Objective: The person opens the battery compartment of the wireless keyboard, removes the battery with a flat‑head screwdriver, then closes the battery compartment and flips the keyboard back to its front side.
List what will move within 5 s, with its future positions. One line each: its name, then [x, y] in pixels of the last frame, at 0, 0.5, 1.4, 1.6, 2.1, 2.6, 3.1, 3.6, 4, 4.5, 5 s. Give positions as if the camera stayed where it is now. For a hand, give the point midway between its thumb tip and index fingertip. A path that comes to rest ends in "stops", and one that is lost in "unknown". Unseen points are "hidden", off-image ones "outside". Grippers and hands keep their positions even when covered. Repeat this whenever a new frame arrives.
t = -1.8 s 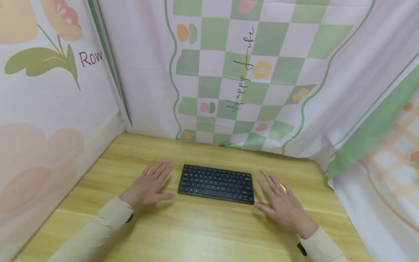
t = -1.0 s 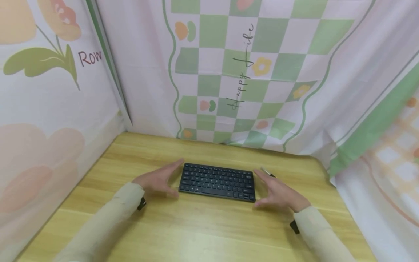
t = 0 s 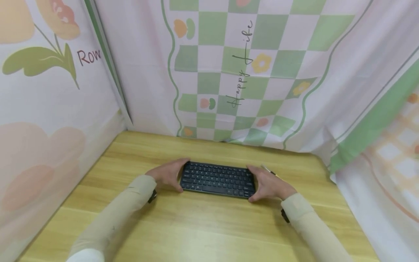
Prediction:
black wireless keyboard: [218, 180] [216, 175] [209, 152] [210, 151] [215, 151] [225, 153] [244, 171] [241, 176] [220, 175] [217, 178] [217, 179]
left hand: [195, 175] [195, 167] [214, 125] [222, 124] [229, 123] [221, 143] [218, 169] [215, 172] [197, 170] stops
right hand: [257, 182] [256, 182] [248, 147] [246, 134] [229, 122] [247, 127] [286, 164] [286, 174] [262, 175] [258, 179] [253, 169]

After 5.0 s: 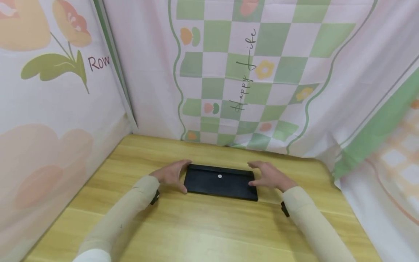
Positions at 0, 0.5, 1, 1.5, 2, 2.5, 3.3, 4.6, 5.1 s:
yellow-handled screwdriver: [289, 189] [289, 189] [289, 189] [289, 189] [289, 189] [289, 189] [289, 189] [289, 189] [282, 184]
black battery cover: hidden [240, 172] [240, 172] [240, 171] [241, 172] [246, 168] [250, 167] stops
right hand: [257, 173] [248, 173] [249, 172] [249, 173] [250, 172] [254, 167] [258, 165] [293, 186] [292, 188]

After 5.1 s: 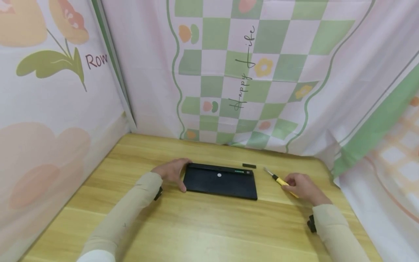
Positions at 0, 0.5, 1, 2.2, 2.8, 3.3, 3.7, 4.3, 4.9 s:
yellow-handled screwdriver: [281, 182] [280, 177] [274, 172] [255, 166] [256, 166] [265, 169] [269, 170] [281, 168] [282, 176]
right hand: [291, 186] [293, 180] [286, 176] [266, 167] [269, 167] [275, 169] [278, 170] [291, 171] [292, 179]

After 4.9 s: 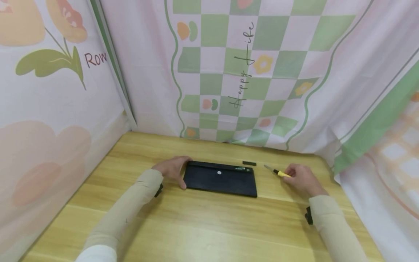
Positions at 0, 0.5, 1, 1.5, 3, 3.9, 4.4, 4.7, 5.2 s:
yellow-handled screwdriver: [282, 174] [283, 178] [285, 183] stops
small green battery: [240, 169] [240, 169] [240, 169] [240, 169] [235, 161] stops
right hand: [292, 177] [292, 180] [286, 172] [260, 169] [246, 161] [245, 162] [247, 159] [254, 159] [260, 160]

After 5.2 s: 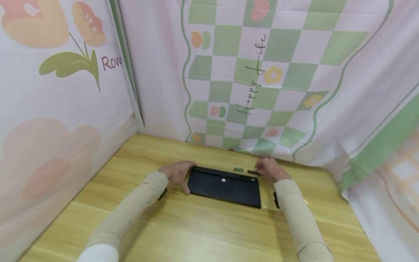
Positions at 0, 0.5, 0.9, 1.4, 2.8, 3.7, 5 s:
black wireless keyboard: [224, 187] [224, 187] [224, 187] [224, 187] [224, 186] [224, 186] [219, 178]
black battery cover: [254, 172] [254, 172] [254, 171] [253, 172] [245, 177] [246, 178] hidden
right hand: [265, 169] [266, 172] [267, 171] [266, 172] [258, 180] [261, 184] [260, 193]

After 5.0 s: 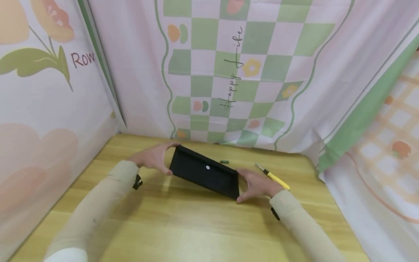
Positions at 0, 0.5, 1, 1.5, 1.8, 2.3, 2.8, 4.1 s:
black wireless keyboard: [205, 172] [196, 156] [211, 155] [219, 156] [228, 159] [241, 165] [229, 167] [217, 178]
left hand: [186, 158] [195, 128] [222, 126] [225, 134] [216, 156] [224, 184] [202, 170] [196, 174]
right hand: [245, 184] [243, 165] [230, 131] [232, 129] [249, 135] [275, 149] [271, 164] [257, 180]

